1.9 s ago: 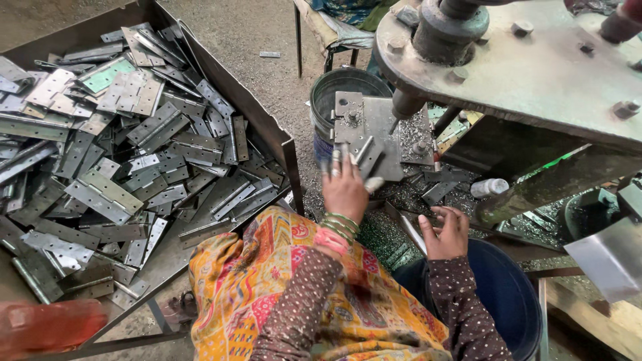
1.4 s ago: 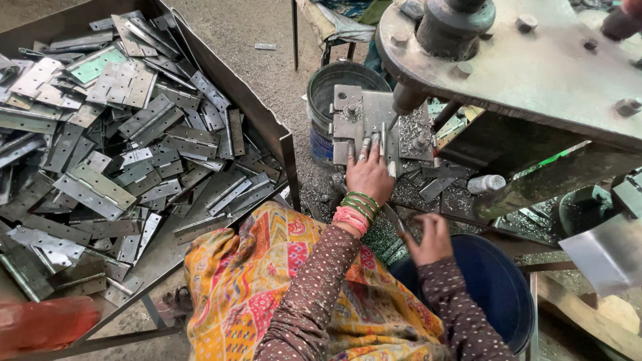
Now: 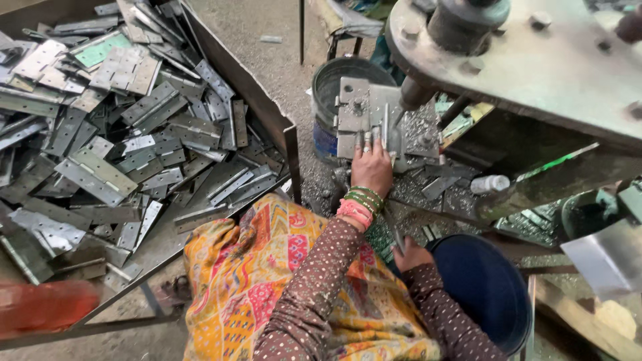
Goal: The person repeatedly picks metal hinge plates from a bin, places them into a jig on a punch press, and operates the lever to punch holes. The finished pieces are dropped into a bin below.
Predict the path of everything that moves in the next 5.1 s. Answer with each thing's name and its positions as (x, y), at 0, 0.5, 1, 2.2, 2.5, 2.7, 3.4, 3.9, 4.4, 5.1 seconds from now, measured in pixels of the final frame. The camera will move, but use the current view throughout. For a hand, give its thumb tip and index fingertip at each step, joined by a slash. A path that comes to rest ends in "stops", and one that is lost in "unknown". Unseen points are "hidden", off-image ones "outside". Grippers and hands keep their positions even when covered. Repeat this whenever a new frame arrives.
metal press lever: (396, 235) (398, 232) (405, 221) (415, 209) (416, 208) (410, 208) (403, 224) (400, 230) (407, 219) (403, 224)
steel hinge: (385, 128) (388, 117) (387, 108) (387, 98) (387, 98) (387, 98) (387, 98) (387, 98) (387, 98) hidden
steel hinge: (130, 231) (130, 231) (130, 231) (119, 228) (141, 236) (142, 246) (382, 159) (386, 142) (385, 136) (384, 120)
left hand: (383, 156)/(378, 141) (385, 150)/(382, 137) (384, 144)/(380, 138) (148, 243)/(127, 237) (139, 245)/(132, 237) (140, 241)/(128, 238) (369, 176)/(356, 156) (383, 168)/(380, 154) (385, 161)/(381, 151) (383, 155)/(381, 145)
right hand: (392, 247)/(405, 241) (392, 244)/(409, 245) (398, 242)/(416, 237) (403, 229)/(420, 228) (406, 226)/(426, 223) (398, 224)/(416, 215) (395, 239)/(414, 234) (391, 245)/(409, 240) (400, 242)/(418, 233) (397, 241)/(416, 233)

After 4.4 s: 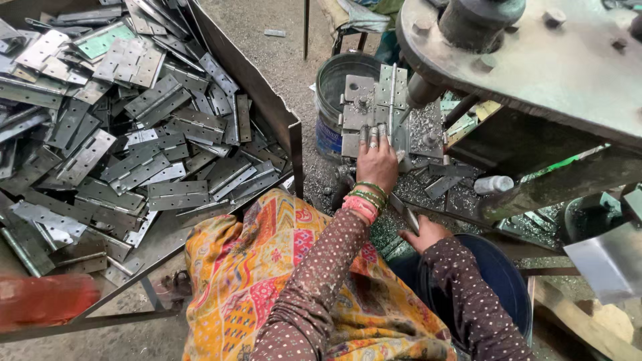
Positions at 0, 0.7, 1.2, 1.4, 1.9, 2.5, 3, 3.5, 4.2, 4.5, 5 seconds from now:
metal press lever: (408, 217) (405, 221) (407, 217) (400, 237) (403, 216) (411, 222) (413, 226) (401, 224) (402, 225) (400, 224) (404, 216)
steel hinge: (390, 132) (390, 116) (388, 107) (390, 102) (389, 148) (375, 147) (392, 147) (390, 137) (390, 142) stops
left hand: (388, 158)/(384, 148) (387, 152)/(384, 141) (383, 145)/(383, 139) (385, 136)/(382, 132) (388, 183)/(388, 164) (394, 155)/(394, 143) (390, 172)/(383, 151) (389, 162)/(384, 141) (389, 167)/(385, 148) (387, 173)/(383, 157) (386, 178)/(383, 163)
right hand: (401, 240)/(419, 231) (398, 238)/(417, 231) (398, 241)/(420, 234) (394, 246)/(410, 239) (410, 216)/(421, 213) (423, 213)/(436, 209) (420, 215)/(429, 212) (393, 242)/(411, 235) (394, 242)/(413, 230) stops

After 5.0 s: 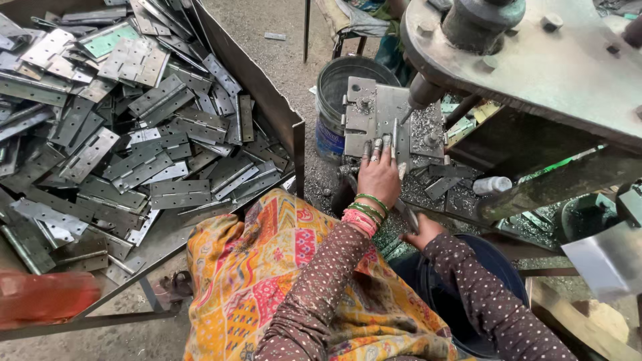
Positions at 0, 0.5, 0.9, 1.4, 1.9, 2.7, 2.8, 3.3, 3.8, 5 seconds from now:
metal press lever: (408, 216) (409, 221) (407, 222) (399, 232) (407, 218) (398, 228) (399, 226) (416, 215) (417, 222) (412, 226)
steel hinge: (394, 141) (394, 141) (397, 122) (393, 124) (395, 110) (396, 98) (392, 92) (397, 98) stops
steel hinge: (181, 194) (181, 194) (181, 194) (181, 194) (181, 194) (181, 194) (181, 194) (181, 194) (166, 181) (396, 141)
left hand: (391, 177)/(387, 162) (391, 167)/(386, 150) (391, 150)/(389, 140) (390, 150)/(388, 138) (402, 144)/(392, 136) (390, 131)/(386, 128) (393, 136)/(390, 134) (206, 175)/(200, 164) (181, 189)/(185, 182) (392, 160)/(389, 148)
right hand: (401, 241)/(418, 227) (401, 238)/(419, 226) (398, 241)/(415, 237) (395, 240)/(408, 229) (401, 238)/(421, 224) (396, 240)/(410, 230) (395, 242)/(410, 230) (415, 227)/(427, 211) (413, 232)/(427, 219) (407, 242)/(422, 236)

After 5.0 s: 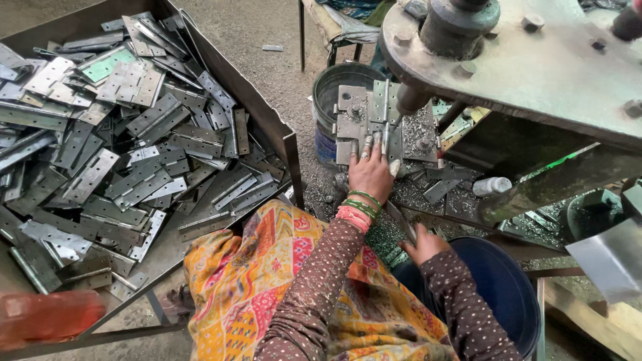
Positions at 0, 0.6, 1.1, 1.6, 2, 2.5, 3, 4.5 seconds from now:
metal press lever: (407, 230) (409, 219) (404, 231) (400, 236) (397, 242) (407, 220) (410, 223) (394, 241)
steel hinge: (385, 146) (384, 132) (382, 133) (382, 120) (380, 105) (387, 156) (372, 150) (376, 134)
left hand: (382, 165)/(379, 154) (384, 159)/(379, 149) (381, 165)/(377, 156) (380, 151)/(378, 136) (374, 137)/(374, 134) (388, 187)/(384, 173) (407, 150)/(400, 148) (375, 158)/(371, 145)
right hand: (403, 247)/(419, 239) (402, 240)/(421, 231) (404, 248)/(418, 238) (392, 256)/(409, 253) (393, 250)/(407, 248) (414, 218)/(428, 205) (421, 220)/(434, 210) (390, 253)/(405, 246)

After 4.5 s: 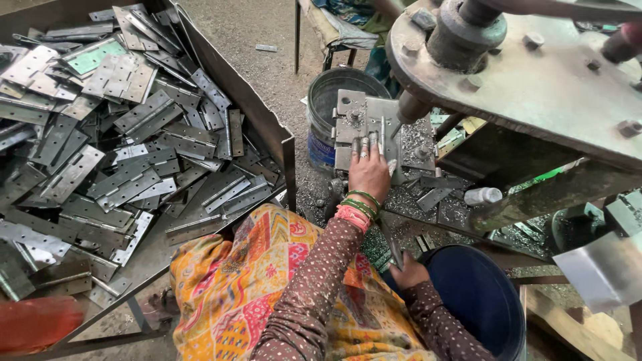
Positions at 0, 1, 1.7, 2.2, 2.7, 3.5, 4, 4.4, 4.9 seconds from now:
metal press lever: (393, 248) (408, 234) (416, 226) (431, 237) (414, 235) (408, 237) (411, 232) (413, 237) (408, 240)
steel hinge: (382, 140) (390, 121) (390, 114) stops
steel hinge: (131, 188) (131, 188) (131, 188) (128, 189) (217, 185) (391, 162) (392, 161) (394, 176) (394, 155)
left hand: (380, 164)/(376, 151) (385, 158)/(382, 148) (291, 169)/(293, 161) (134, 202)/(120, 182) (204, 192)/(190, 174) (400, 181)/(388, 159) (401, 188)/(389, 160) (391, 197)/(389, 175) (389, 183)/(389, 165)
right hand: (389, 259)/(403, 253) (403, 251)/(419, 248) (411, 244)/(426, 239) (415, 251)/(433, 238) (407, 252)/(419, 244) (401, 251)/(419, 247) (403, 248)/(422, 242) (402, 252)/(422, 244) (402, 254)/(417, 246)

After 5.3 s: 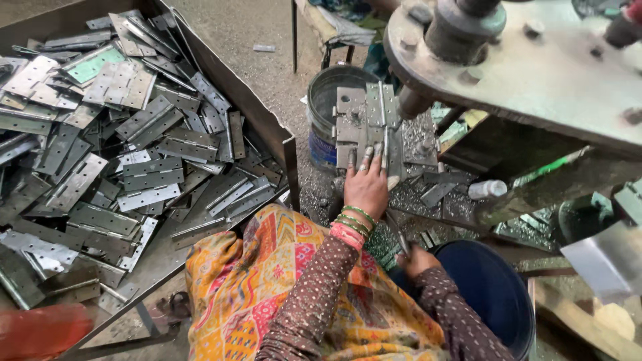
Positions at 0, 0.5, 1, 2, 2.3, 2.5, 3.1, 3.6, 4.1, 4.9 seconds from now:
metal press lever: (400, 238) (399, 244) (395, 248) (408, 228) (417, 239) (417, 237) (419, 238) (398, 237) (401, 244) (401, 241)
steel hinge: (386, 150) (382, 139) (382, 129) (384, 143) (404, 194) (392, 165) (391, 158) (388, 149) (387, 139) (385, 130)
left hand: (387, 174)/(383, 159) (379, 179)/(378, 166) (380, 157)/(378, 146) (387, 179)/(381, 172) (395, 206)/(395, 192) (409, 170)/(400, 169) (385, 186)/(381, 168) (384, 178)/(381, 163) (382, 166)/(379, 153) (386, 167)/(382, 153)
right hand: (400, 253)/(413, 245) (392, 263)/(406, 255) (393, 256)/(407, 249) (414, 228)/(426, 220) (424, 224)/(439, 213) (431, 221)/(443, 213) (428, 223)/(437, 216) (396, 253)/(412, 252) (395, 259)/(408, 257) (393, 255)/(409, 246)

